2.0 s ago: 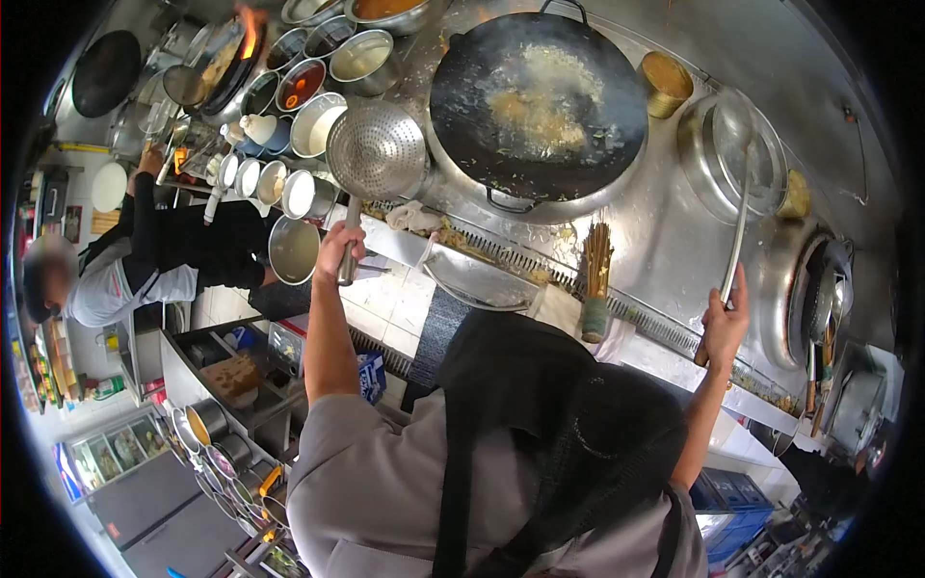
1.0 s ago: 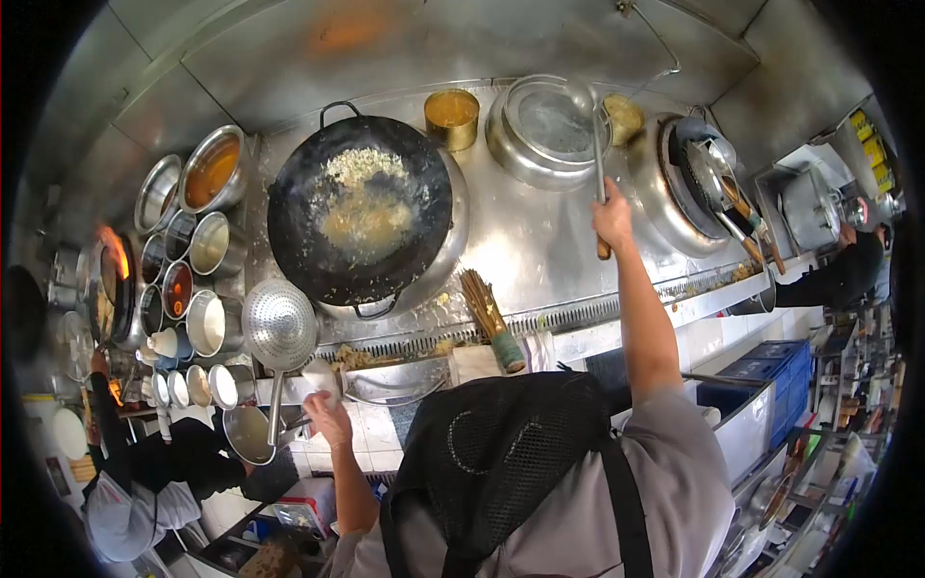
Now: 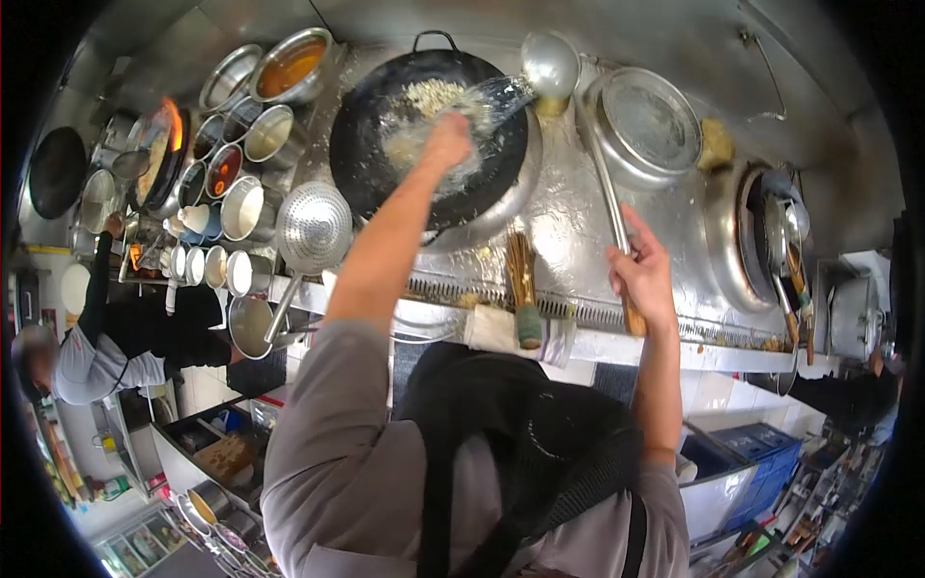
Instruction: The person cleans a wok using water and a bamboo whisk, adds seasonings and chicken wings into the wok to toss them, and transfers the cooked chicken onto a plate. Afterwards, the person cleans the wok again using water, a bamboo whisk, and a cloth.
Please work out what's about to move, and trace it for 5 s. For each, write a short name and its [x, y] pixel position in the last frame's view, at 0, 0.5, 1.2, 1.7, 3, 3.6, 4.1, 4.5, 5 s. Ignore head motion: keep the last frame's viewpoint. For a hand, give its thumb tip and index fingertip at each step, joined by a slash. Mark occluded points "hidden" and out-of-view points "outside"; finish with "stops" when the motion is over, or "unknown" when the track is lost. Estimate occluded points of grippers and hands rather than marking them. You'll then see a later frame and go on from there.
long steel ladle with wooden handle: [597, 159] [664, 171] [469, 201] [286, 219] [287, 202] [269, 191] [262, 199] [304, 202] [282, 181]
large black wok: [428, 137] [429, 154] [421, 155] stops
bamboo whisk with green grip: [523, 288] [523, 288] [523, 288] [519, 282] [566, 261] [422, 179] [445, 170] [438, 149] [428, 152]
left hand: [466, 130]/[462, 122] [424, 250]/[419, 241] [452, 300]/[440, 247] [256, 242]/[245, 236] [239, 231]/[237, 225] [268, 241]/[257, 237] [236, 226]/[229, 228] [241, 235]/[238, 237] [282, 238]/[273, 240]
right hand: [611, 251]/[615, 212] [661, 204]/[658, 195] [518, 249]/[514, 242] [508, 311]/[535, 281] [535, 292]/[567, 277] [404, 194]/[426, 175] [458, 186]/[453, 150] [453, 162]/[446, 132] [427, 180]/[439, 153]

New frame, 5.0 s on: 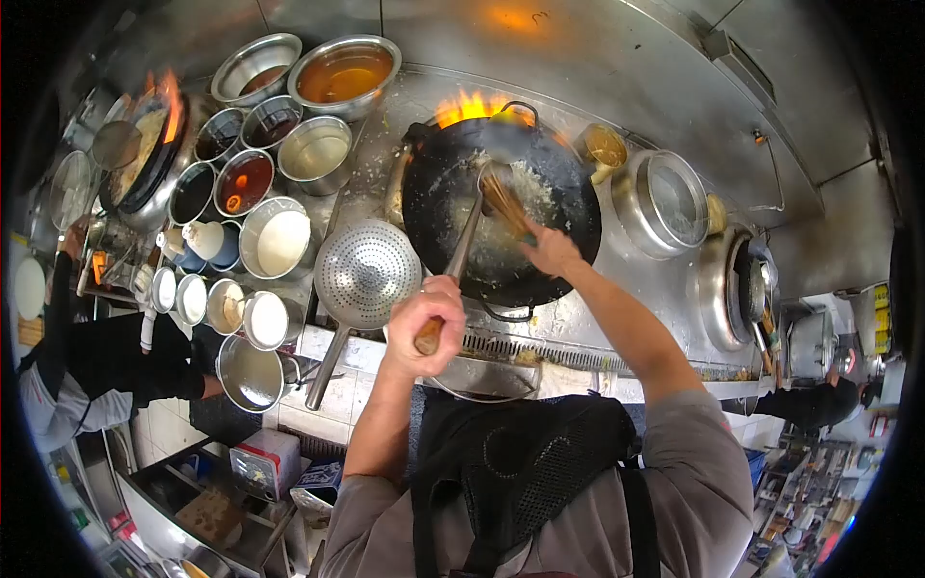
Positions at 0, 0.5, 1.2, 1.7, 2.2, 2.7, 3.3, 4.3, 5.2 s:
long steel ladle with wooden handle: [467, 238] [482, 235] [449, 255] [435, 254] [452, 244] [452, 260] [463, 268] [482, 268] [472, 253]
bamboo whisk with green grip: [510, 211] [535, 217] [525, 203] [542, 155] [512, 237] [526, 193] [516, 234] [549, 202] [562, 161]
left hand: [459, 311]/[455, 314] [456, 315]/[459, 314] [343, 309]/[338, 306] [344, 300]/[336, 302] [398, 299]/[385, 300] [346, 303]/[340, 304] [407, 334]/[403, 313] [446, 362]/[440, 342] [435, 350]/[421, 313]
right hand: [523, 243]/[529, 216] [550, 251]/[548, 217] [549, 225]/[546, 194] [549, 196]/[562, 169] [525, 249]/[521, 225] [542, 219]/[543, 190] [541, 261]/[539, 234] [562, 228]/[561, 196] [564, 212]/[574, 180]

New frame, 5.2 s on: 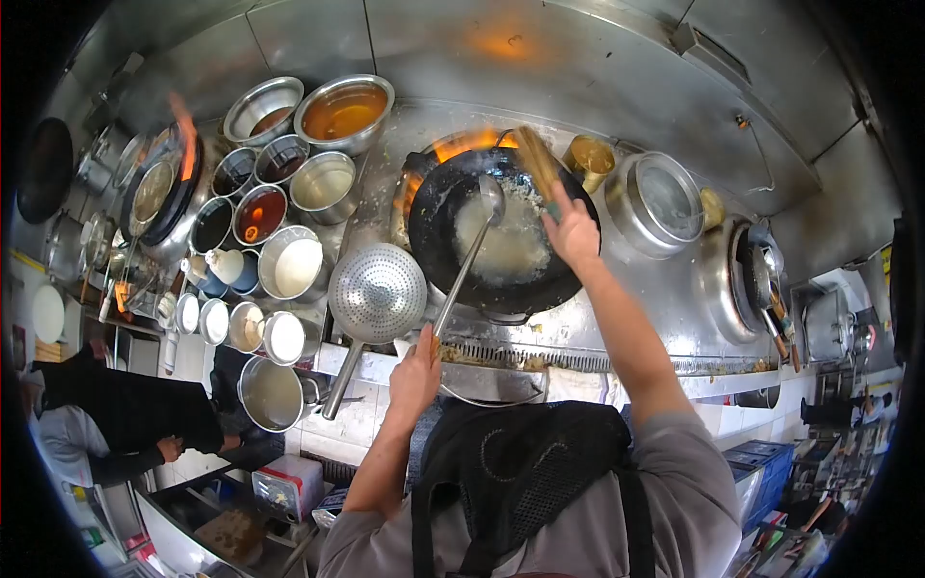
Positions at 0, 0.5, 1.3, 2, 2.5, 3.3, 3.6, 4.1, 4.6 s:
long steel ladle with wooden handle: [468, 263] [464, 262] [471, 279] [467, 279] [469, 284] [482, 242] [486, 238] [498, 267] [468, 280]
bamboo whisk with green grip: [541, 171] [572, 249] [561, 209] [554, 193] [481, 237] [575, 223] [690, 100] [596, 227] [587, 216]
left hand: [440, 355]/[425, 321] [445, 358]/[447, 346] [452, 362]/[455, 353] [444, 356]/[458, 343] [443, 357]/[454, 343] [463, 360]/[457, 338] [418, 357]/[407, 330] [437, 379]/[428, 351] [412, 356]/[408, 328]
right hand: [549, 218]/[556, 187] [584, 287]/[592, 255] [569, 239]/[578, 212] [569, 231]/[577, 201] [521, 275]/[510, 241] [598, 251]/[598, 215] [692, 156]/[717, 124] [626, 244]/[616, 210] [614, 257]/[620, 221]

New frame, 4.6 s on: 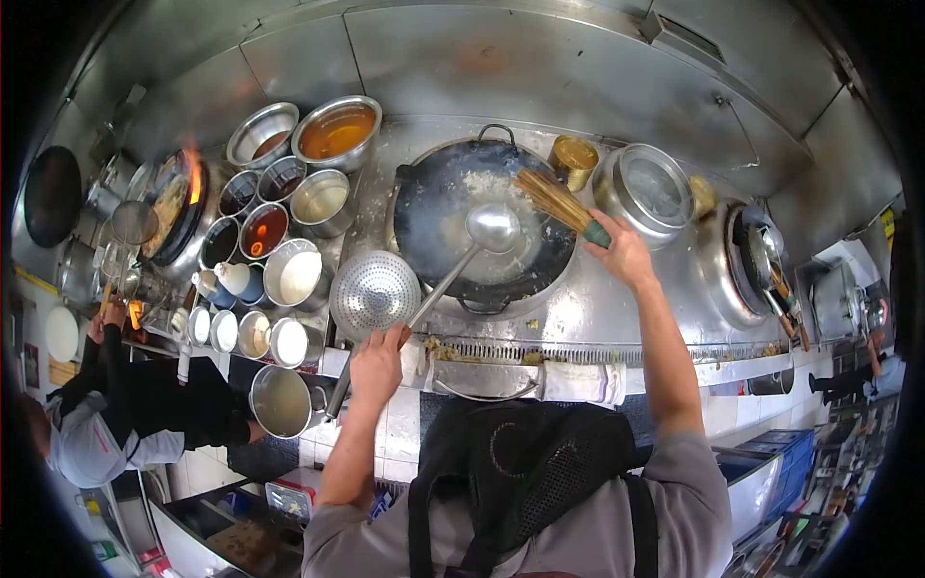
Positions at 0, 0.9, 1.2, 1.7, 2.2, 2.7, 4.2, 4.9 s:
long steel ladle with wooden handle: [452, 276] [462, 282] [467, 258] [491, 276] [496, 270] [490, 259] [590, 296] [590, 296]
bamboo whisk with green grip: [562, 207] [546, 176] [615, 98] [628, 89] [705, 90] [717, 125] [661, 324] [480, 251]
left hand: [404, 350]/[399, 324] [413, 354]/[400, 332] [433, 348]/[419, 330] [421, 371]/[413, 353] [407, 368]/[403, 346] [431, 389]/[424, 365] [566, 407]/[560, 392] [433, 362]/[416, 347]
right hand: [592, 243]/[595, 207] [565, 206]/[570, 173] [623, 152]/[639, 111] [654, 132]/[659, 88] [733, 157]/[745, 101] [708, 191]/[729, 149] [669, 349]/[667, 339] [495, 265]/[495, 239]

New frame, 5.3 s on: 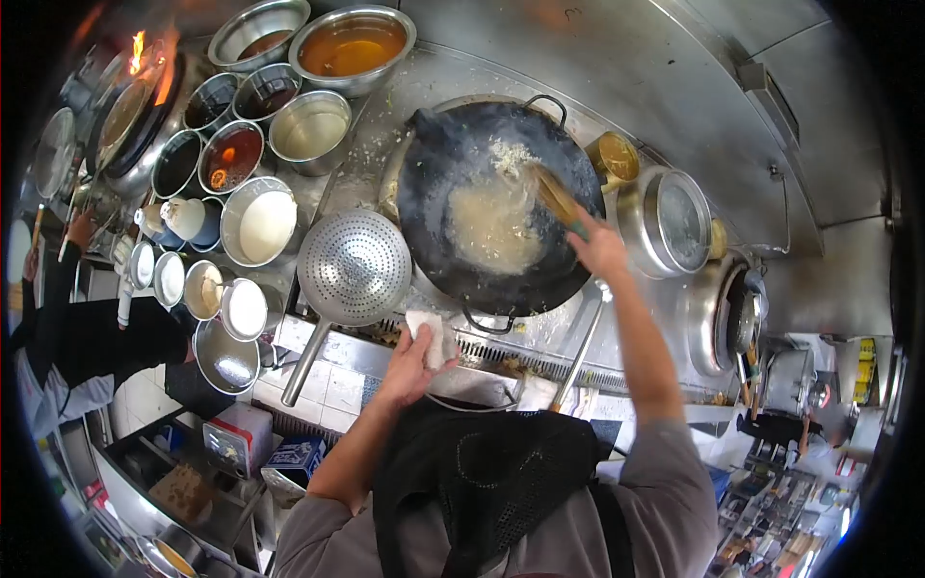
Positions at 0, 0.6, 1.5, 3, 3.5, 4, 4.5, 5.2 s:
bamboo whisk with green grip: [559, 202] [560, 194] [516, 261] [635, 344] [613, 371] stops
small white cloth: [431, 335] [465, 322] [471, 321] [369, 358] stops
left hand: [429, 327]/[431, 315] [480, 316]/[475, 305] [479, 310]/[482, 304] [378, 361]/[365, 341] [572, 490]/[590, 445] [576, 478]/[583, 440] [496, 539]/[525, 510] [619, 556]/[612, 512]
right hand: [571, 234]/[579, 203] [576, 221]/[579, 191] [541, 286]/[539, 256] [627, 371]/[642, 362] [610, 504]/[593, 488] [685, 564]/[679, 533] [641, 539]/[634, 534] [636, 498]/[619, 500]

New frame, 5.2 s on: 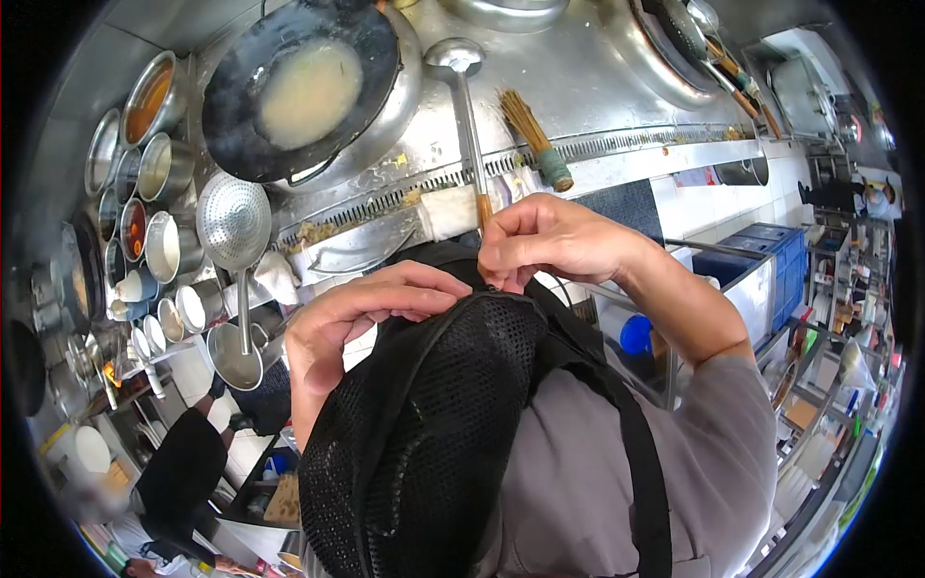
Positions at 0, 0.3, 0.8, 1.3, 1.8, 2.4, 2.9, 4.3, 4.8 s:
bamboo whisk with green grip: [536, 140] [536, 140] [536, 140] [526, 127] [585, 81] [400, 74] [333, 124] [322, 140] [352, 110]
small white cloth: [276, 279] [276, 279] [276, 279] [270, 278] [284, 268] [318, 193] [338, 184] stops
left hand: [329, 368]/[447, 293] [279, 401]/[450, 305] [248, 416]/[409, 298] [266, 270]/[240, 270] [273, 265]/[272, 257] [272, 185]/[297, 178] [311, 169]/[312, 164] [313, 170]/[316, 164] [309, 175]/[310, 170]
right hand: [481, 252]/[484, 272] [494, 282]/[464, 270] [499, 262]/[489, 259] [525, 151]/[538, 123] [558, 119]/[578, 115] [409, 99]/[404, 64] [322, 125]/[318, 101] [325, 150]/[319, 124] [351, 123]/[346, 94]

